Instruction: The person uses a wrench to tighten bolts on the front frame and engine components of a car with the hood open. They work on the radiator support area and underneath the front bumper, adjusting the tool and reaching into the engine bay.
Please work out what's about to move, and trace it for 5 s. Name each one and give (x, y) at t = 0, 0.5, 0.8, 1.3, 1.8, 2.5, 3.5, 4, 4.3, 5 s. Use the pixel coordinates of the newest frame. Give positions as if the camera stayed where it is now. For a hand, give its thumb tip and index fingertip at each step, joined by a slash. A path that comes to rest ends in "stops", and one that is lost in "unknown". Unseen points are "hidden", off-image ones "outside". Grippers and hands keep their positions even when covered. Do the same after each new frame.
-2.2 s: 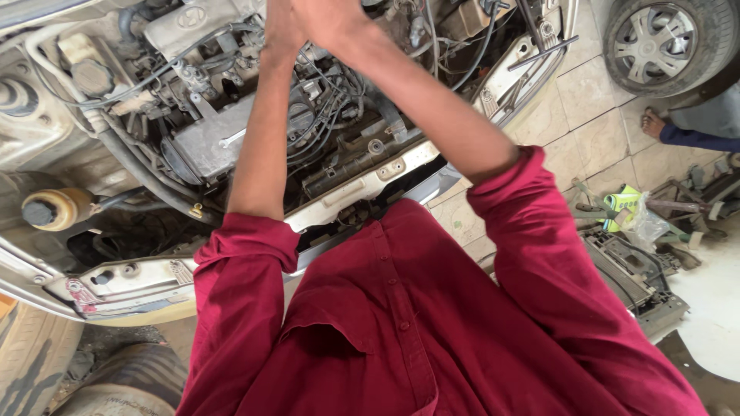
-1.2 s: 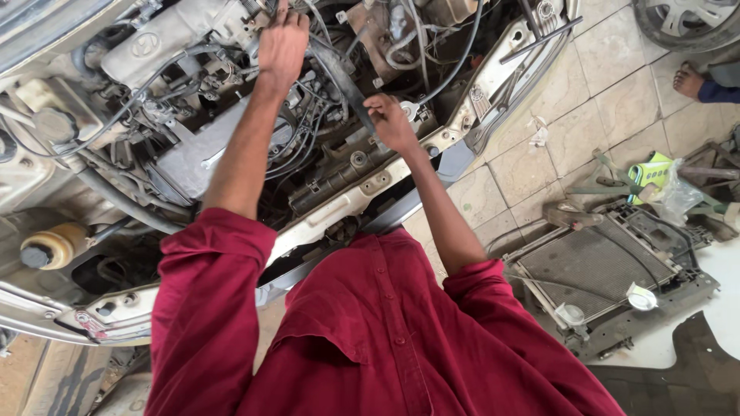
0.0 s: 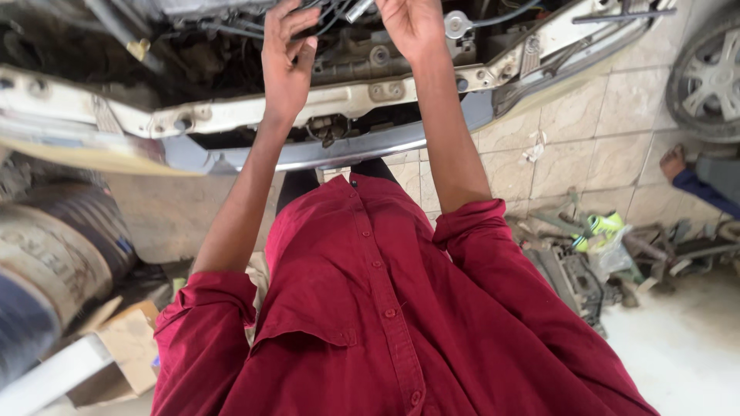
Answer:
T-handle socket wrench: hidden (333, 41) (347, 119) (356, 198) (375, 117) outside outside (383, 16) outside outside
left hand: (318, 28)/outside (311, 68)/(306, 55) (274, 146)/(274, 139) (332, 200)/(327, 189) (329, 88)/(332, 78) (327, 50)/outside (359, 71)/(319, 35) (294, 58)/(272, 33) (276, 39)/(263, 39) (276, 51)/(268, 50)

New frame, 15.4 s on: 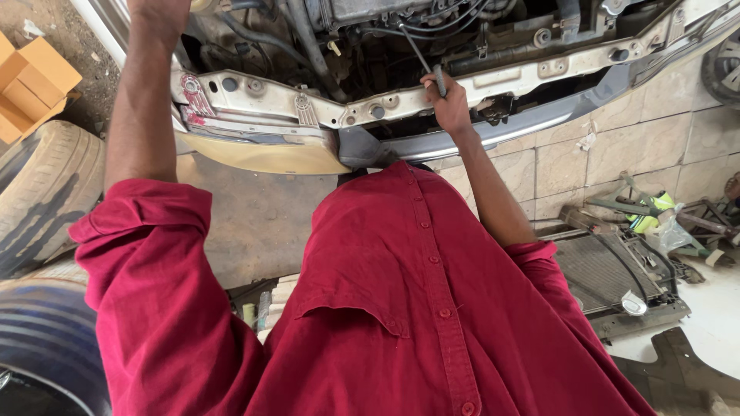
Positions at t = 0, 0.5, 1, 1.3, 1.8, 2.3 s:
T-handle socket wrench: (420, 55) (429, 55) (429, 60) (457, 69) (507, 94) (620, 80)
right hand: (422, 72)/(416, 72) (430, 58)/(421, 60) (431, 64)/(421, 66) (474, 87)/(461, 89) (523, 106)/(506, 109) (640, 107)/(622, 108)

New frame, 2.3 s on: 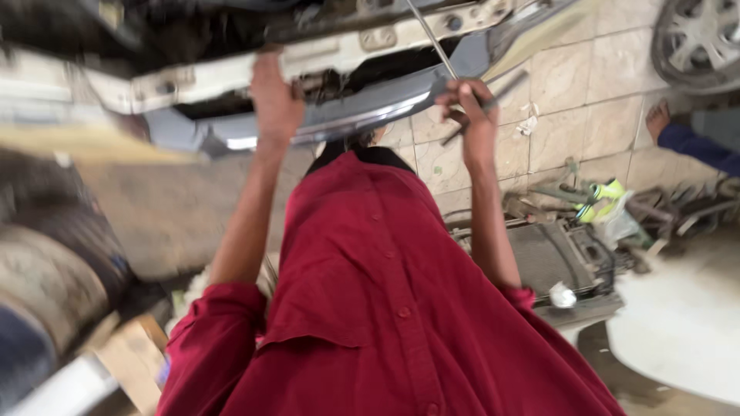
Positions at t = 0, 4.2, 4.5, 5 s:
T-handle socket wrench: (441, 53) (473, 62) (434, 62) (429, 61)
right hand: (465, 84)/(450, 85) (511, 85)/(503, 81) (472, 94)/(465, 86) (445, 77)/(438, 68)

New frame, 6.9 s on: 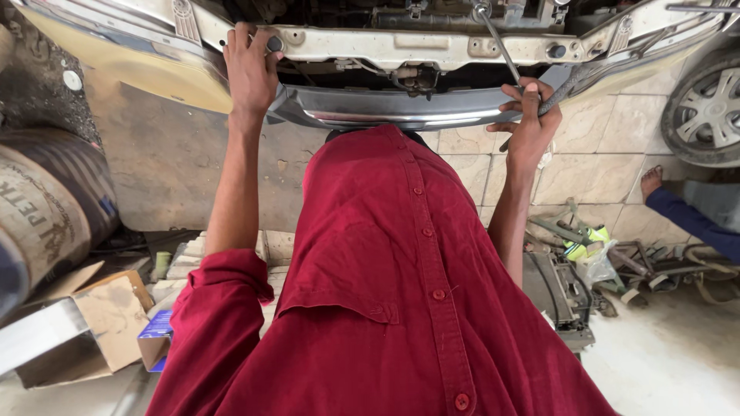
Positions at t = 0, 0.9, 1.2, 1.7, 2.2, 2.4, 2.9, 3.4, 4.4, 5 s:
T-handle socket wrench: (508, 60) (526, 49) (532, 53) (537, 54) (515, 55) (492, 44) (461, 41) (464, 44) (447, 37) (429, 47)
left hand: (279, 54)/(273, 34) (285, 26)/(261, 33) (285, 27)/(258, 29) (288, 17)/(251, 11) outside outside outside (279, 3)/outside (281, 7)/outside (282, 8)/outside
right hand: (534, 85)/(521, 80) (550, 78)/(536, 73) (556, 82)/(542, 75) (560, 84)/(546, 79) (543, 75)/(528, 72) (524, 63)/(511, 62) (477, 60)/(470, 65) (481, 64)/(470, 72) (448, 61)/(443, 65) (429, 81)/(423, 79)

